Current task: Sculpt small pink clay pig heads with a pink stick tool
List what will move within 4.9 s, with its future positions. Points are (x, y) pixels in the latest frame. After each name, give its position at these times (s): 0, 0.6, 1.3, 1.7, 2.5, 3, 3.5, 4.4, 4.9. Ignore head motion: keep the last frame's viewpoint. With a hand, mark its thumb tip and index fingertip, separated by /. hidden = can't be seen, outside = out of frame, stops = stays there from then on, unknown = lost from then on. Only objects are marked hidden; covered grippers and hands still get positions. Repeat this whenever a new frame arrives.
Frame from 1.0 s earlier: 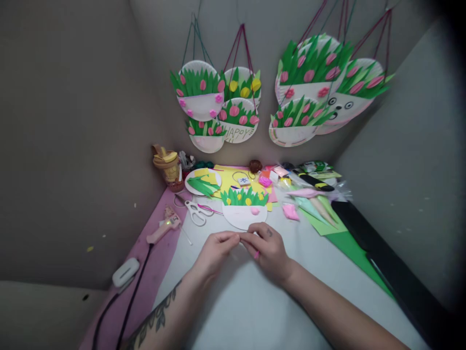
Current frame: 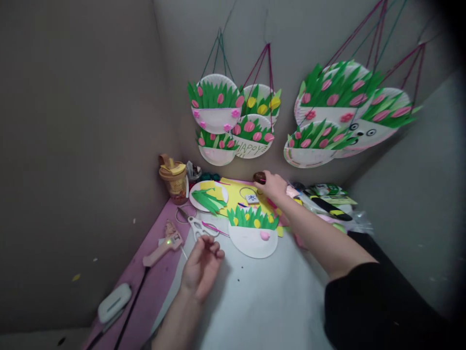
brown clay ball in plastic wrap: (260, 178) (192, 335) (211, 340) (254, 179) (263, 183) stops
pink stick tool: hidden (225, 300) hidden hidden hidden (310, 299) hidden hidden (309, 297)
right hand: (256, 183)/(264, 176) (190, 340)/(180, 299) outside/(202, 299) (255, 187)/(253, 174) unknown

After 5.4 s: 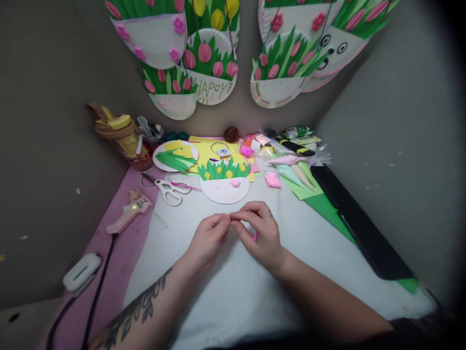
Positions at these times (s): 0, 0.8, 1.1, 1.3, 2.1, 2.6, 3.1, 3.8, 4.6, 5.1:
pink stick tool: (256, 236) (246, 229) (248, 231) (250, 232) (257, 238) (256, 225) (255, 230) (253, 231) (252, 232) (245, 238)
left hand: (231, 213)/(230, 231) (208, 223)/(213, 223) (211, 222)/(214, 225) (209, 213)/(210, 219) (219, 208)/(220, 216) (224, 214)/(228, 219) (227, 217)/(230, 222) (223, 214)/(231, 222) (223, 212)/(231, 217) (226, 215)/(229, 215)
right hand: (237, 221)/(232, 215) (238, 221)/(236, 223) (227, 220)/(224, 221) (221, 220)/(222, 221) (247, 222)/(232, 211) (244, 227)/(241, 226) (246, 232)/(242, 230) (245, 230)/(238, 232) (246, 230)/(237, 231) (242, 234)/(230, 232)

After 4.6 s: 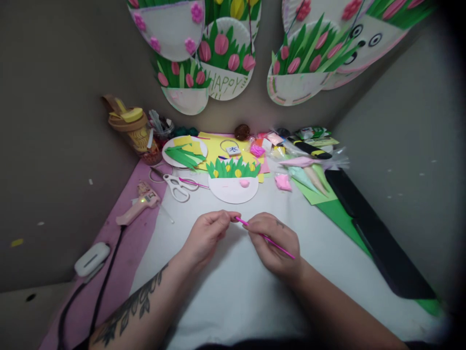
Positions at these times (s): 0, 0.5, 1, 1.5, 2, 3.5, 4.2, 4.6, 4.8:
pink stick tool: (266, 238) (258, 244) (262, 221) (261, 209) (253, 211) (266, 223) stops
left hand: (232, 212)/(240, 218) (235, 215)/(237, 216) (224, 205)/(225, 208) (227, 207)/(226, 211) (222, 205)/(219, 210) (218, 210)/(218, 219) (214, 206)/(212, 210) (220, 205)/(220, 212) (231, 213)/(229, 223)
right hand: (255, 233)/(247, 234) (250, 236)/(239, 234) (251, 220)/(249, 222) (252, 207)/(255, 214) (254, 215)/(258, 218) (232, 223)/(224, 214) (225, 227)/(217, 219) (236, 216)/(229, 214) (237, 218)/(231, 214)

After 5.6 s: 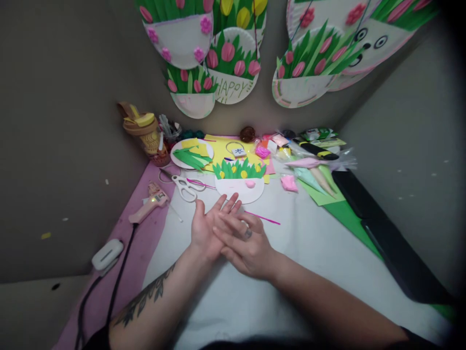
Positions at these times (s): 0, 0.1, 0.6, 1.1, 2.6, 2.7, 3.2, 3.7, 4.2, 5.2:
left hand: (198, 197)/(225, 192) (196, 197)/(223, 191) (193, 195)/(221, 191) (194, 194)/(225, 191) (249, 164)/(281, 167) (250, 165)/(281, 167) (250, 167)/(281, 169) (247, 169)/(280, 168) (286, 196)/(286, 188) (228, 188)/(226, 195)
right hand: (227, 245)/(217, 230) (226, 246)/(218, 230) (226, 248)/(219, 233) (224, 251)/(217, 236) (275, 215)/(273, 203) (275, 215)/(273, 205) (271, 217)/(271, 200) (273, 218)/(274, 200) (290, 200)/(286, 197) (275, 209)/(268, 207)

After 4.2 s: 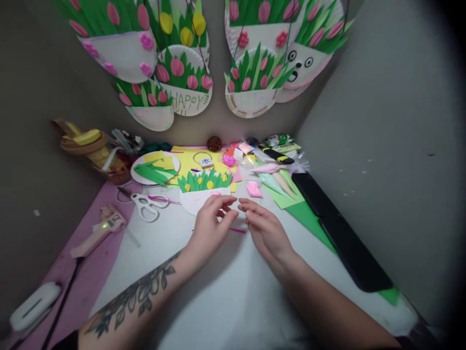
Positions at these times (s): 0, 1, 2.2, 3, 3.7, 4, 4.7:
left hand: (239, 210)/(239, 201) (178, 208)/(178, 216) (195, 216)/(194, 221) (221, 232)/(220, 247) (192, 219)/(219, 215) (185, 217)/(214, 213) (185, 216)/(215, 213)
right hand: (245, 212)/(242, 209) (233, 222)/(228, 220) (234, 220)/(229, 219) (228, 237)/(219, 233) (215, 249)/(204, 244) (210, 264)/(200, 247) (205, 272)/(199, 250)

